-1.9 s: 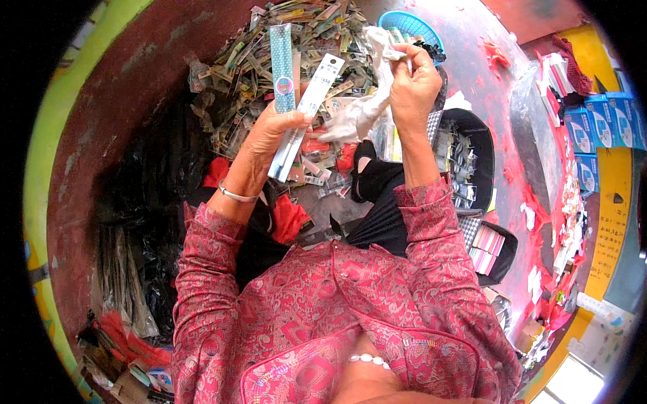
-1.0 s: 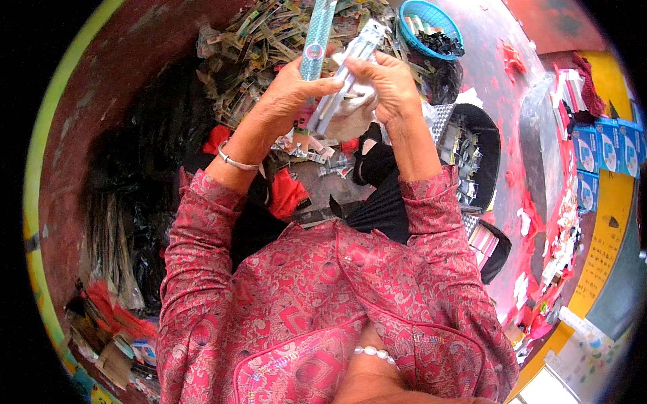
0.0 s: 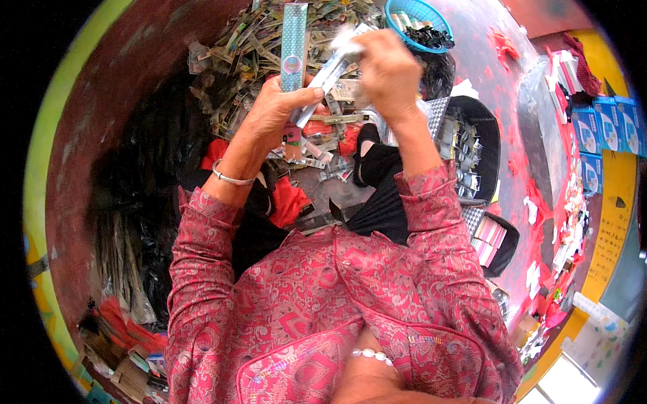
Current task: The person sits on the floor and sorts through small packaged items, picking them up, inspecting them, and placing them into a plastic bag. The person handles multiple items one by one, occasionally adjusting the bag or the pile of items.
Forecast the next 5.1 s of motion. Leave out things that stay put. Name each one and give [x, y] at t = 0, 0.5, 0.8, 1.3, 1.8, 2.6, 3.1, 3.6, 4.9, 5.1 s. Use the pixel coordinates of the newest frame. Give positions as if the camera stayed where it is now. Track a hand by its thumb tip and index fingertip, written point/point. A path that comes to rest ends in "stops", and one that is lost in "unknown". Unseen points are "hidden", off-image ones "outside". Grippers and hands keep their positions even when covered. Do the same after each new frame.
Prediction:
white wiping cloth: [354, 56] [350, 89] [359, 91] [376, 79] [384, 84] [364, 98] [343, 101] [363, 79] [324, 94] [326, 102]
teal patterned slim package: [293, 63] [302, 77] [301, 78] [312, 71] [299, 67] [288, 81] [293, 76] [324, 88] [288, 60] [273, 68]
white slim package: [328, 75] [331, 65] [345, 75] [333, 92] [322, 86] [344, 88] [323, 96] [331, 125] [285, 102] [273, 100]
pink-tipped slim package: hidden hidden hidden hidden hidden hidden hidden hidden [253, 48] [236, 44]
left hand: [321, 87]/[318, 83] [310, 87]/[328, 90] [320, 84]/[336, 96] [337, 117]/[343, 101] [331, 104]/[338, 84] [295, 66]/[319, 66] [310, 75]/[333, 74] [340, 105]/[352, 111] [267, 47]/[299, 51] [253, 44]/[282, 41]
right hand: [374, 52]/[367, 41] [350, 40]/[338, 43] [352, 50]/[349, 52] [391, 27]/[393, 28] [385, 34]/[382, 36] [345, 69]/[342, 74] [326, 72]/[327, 79] [343, 50]/[349, 46] [333, 85]/[329, 78] [315, 124]/[304, 115]

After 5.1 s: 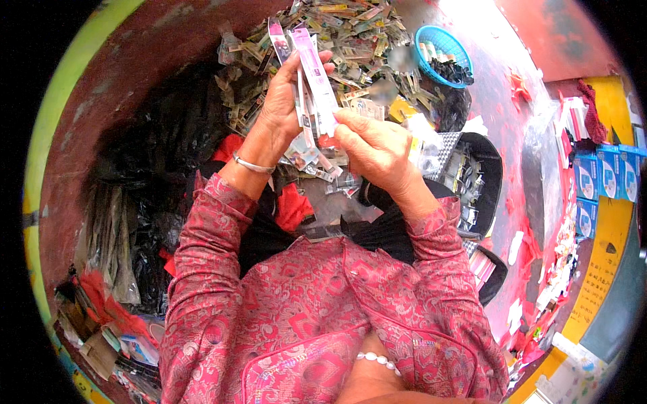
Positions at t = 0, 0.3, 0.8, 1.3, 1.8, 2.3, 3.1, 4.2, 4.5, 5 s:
white wiping cloth: [363, 123] [363, 133] [360, 161] [368, 86] [360, 101] [398, 106] [386, 112] [358, 130] [363, 149] [379, 154]
teal patterned slim package: [315, 79] [322, 76] [326, 79] [353, 128] [346, 133] [350, 126] [337, 140] [352, 129] [335, 100] [332, 101]
white slim package: [306, 109] [310, 95] [305, 99] [328, 115] [324, 121] [324, 119] [342, 90] [318, 108] [304, 108] [292, 109]
pink-tipped slim package: [281, 46] [284, 48] [279, 52] [329, 67] [324, 73] [327, 70] [335, 73] [316, 62] [287, 58] [267, 57]
left hand: [298, 51]/[324, 54] [298, 52]/[327, 53] [317, 68]/[314, 68] [354, 103]/[349, 106] [349, 106]/[345, 107] [350, 108]/[350, 104] [346, 120]/[358, 97] [347, 80]/[347, 86] [327, 68]/[328, 72] [305, 66]/[303, 68]
right hand: [347, 141]/[340, 131] [351, 125]/[355, 116] [352, 125]/[357, 124] [366, 87]/[371, 78] [360, 82]/[369, 73] [415, 62]/[412, 65] [383, 82]/[386, 70] [344, 121]/[348, 122] [347, 128]/[351, 129] [367, 133]/[369, 135]

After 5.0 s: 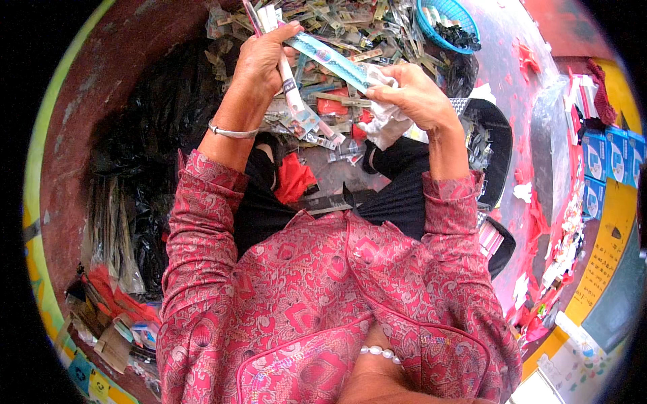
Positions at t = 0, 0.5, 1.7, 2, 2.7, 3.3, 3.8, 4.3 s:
white wiping cloth: [384, 117] [373, 66] [359, 64] [358, 64] [372, 118] [402, 110] [370, 102] [357, 100]
teal patterned slim package: [330, 61] [356, 80] [353, 85] [357, 82] [342, 71] [313, 41] [336, 17] [328, 11]
white slim package: [285, 73] [310, 74] [308, 76] [312, 72] [306, 78] [275, 54] [295, 46] [320, 62]
pink-tipped slim package: [254, 20] [292, 21] [283, 18] [283, 16] [282, 24] [224, 7] [252, 2] [293, 8]
left hand: [297, 26]/[295, 28] [337, 32]/[333, 39] [326, 29]/[325, 34] [331, 30]/[325, 34] [325, 25]/[326, 29] [277, 7]/[270, 12] outside/[300, 9] [339, 31]/[335, 31]
right hand: [370, 94]/[372, 97] [367, 36]/[355, 46] [368, 47]/[374, 42] [360, 58]/[373, 47] [358, 82]/[357, 86] [402, 68]/[394, 70] [382, 52]/[382, 54] [362, 55]/[359, 57]

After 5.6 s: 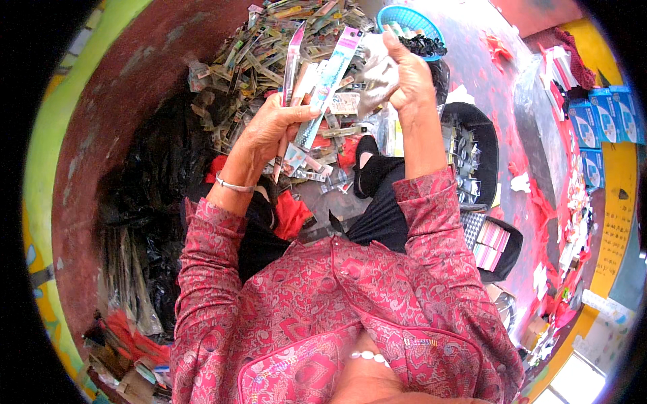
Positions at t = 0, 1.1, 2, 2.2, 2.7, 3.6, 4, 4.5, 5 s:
white wiping cloth: [376, 73] [365, 116] [341, 127] [361, 101] [358, 111] [357, 115] [356, 117] [366, 95] [343, 121]
teal patterned slim package: [329, 86] [346, 98] [315, 89] [310, 86] [328, 68] [287, 55] hidden hidden hidden
white slim package: [303, 89] [280, 116] [293, 121] [294, 121] [320, 95] [275, 90] [295, 95] [318, 115] [322, 101]
pink-tipped slim package: [291, 71] [265, 70] [279, 71] [286, 72] [288, 70] [246, 63] [271, 61] [298, 72] [308, 78]
left hand: [320, 109]/[323, 104] [296, 95]/[308, 81] [308, 117]/[321, 96] [306, 119]/[320, 102] [304, 91]/[320, 96] [276, 74]/[293, 71] [301, 94]/[308, 90] [323, 114]/[329, 109] [327, 107]/[329, 107]
right hand: [382, 37]/[377, 43] [348, 68]/[347, 73] [318, 76]/[340, 91] [338, 57]/[346, 74] [363, 54]/[361, 54] [302, 145]/[286, 132] [353, 63]/[357, 67] [375, 48]/[376, 47] [328, 77]/[326, 76]

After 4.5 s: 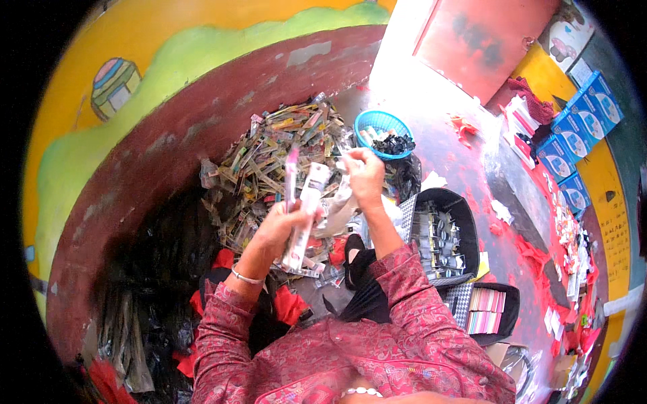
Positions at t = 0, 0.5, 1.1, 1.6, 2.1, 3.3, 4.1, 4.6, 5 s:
white wiping cloth: [342, 197] [326, 218] [334, 188] [329, 219] [314, 246] [323, 237] [325, 239] [318, 235] [320, 231]
white slim package: [306, 214] [309, 204] [298, 216] [289, 205] [287, 207] [249, 190] [285, 187] [288, 183] [283, 203]
pink-tipped slim package: [291, 182] [298, 186] [284, 179] [265, 180] [263, 183] [211, 177] [232, 165] [244, 173] [251, 174]
left hand: [310, 212]/[314, 209] [313, 208]/[314, 209] [307, 213]/[313, 208] [293, 196]/[298, 191] [282, 185]/[293, 189] [238, 175]/[243, 176] [254, 172]/[263, 177] [277, 187]/[279, 179] [282, 191]/[283, 185]
right hand: [344, 158]/[346, 157] [312, 185]/[311, 184] [336, 162]/[336, 161] [337, 158]/[336, 167] [293, 224]/[298, 227] [308, 201]/[313, 195] [306, 210]/[306, 214] [303, 206]/[305, 213] [299, 221]/[303, 225]

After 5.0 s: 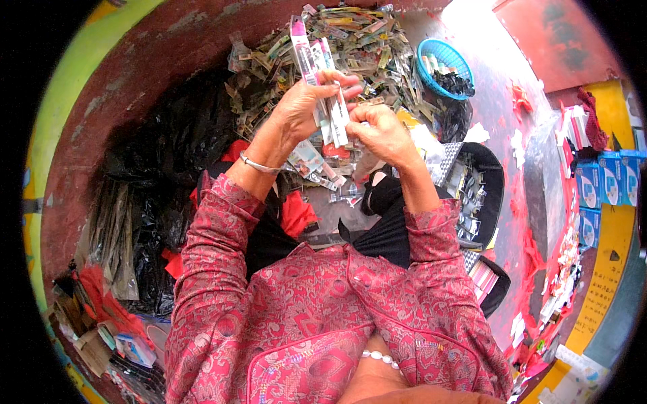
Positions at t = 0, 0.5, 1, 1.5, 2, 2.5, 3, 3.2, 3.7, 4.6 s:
white wiping cloth: [370, 146] [373, 141] [393, 139] [398, 134] [402, 129] [414, 121] [399, 127] [420, 124] [404, 135] [346, 143]
white slim package: [335, 101] [354, 95] [340, 159] [345, 132] [339, 131] [329, 126] [333, 125] [332, 125] [323, 132] [325, 123]
pink-tipped slim package: [304, 57] [366, 88] [378, 96] [380, 89] [374, 77] [348, 62] [361, 68] [355, 72] [347, 64] [320, 48]
clear slim package with barcode: hidden hidden hidden hidden [387, 99] [386, 86] [383, 95] [382, 95] [382, 80] [338, 79]
left hand: [338, 86]/[342, 79] [362, 127]/[365, 131] [373, 123]/[382, 138] [365, 112]/[373, 120] [358, 102]/[364, 114] [339, 81]/[348, 94] [356, 103]/[359, 101] [356, 104]/[357, 104] [346, 93]/[350, 98] [334, 78]/[331, 85]
right hand: [349, 127]/[350, 133] [358, 95]/[365, 105] [379, 92]/[380, 98] [395, 88]/[394, 90] [408, 83]/[408, 84] [429, 77]/[431, 80] [419, 79]/[420, 82] [444, 75]/[440, 78] [454, 80]/[451, 80] [351, 103]/[343, 107]

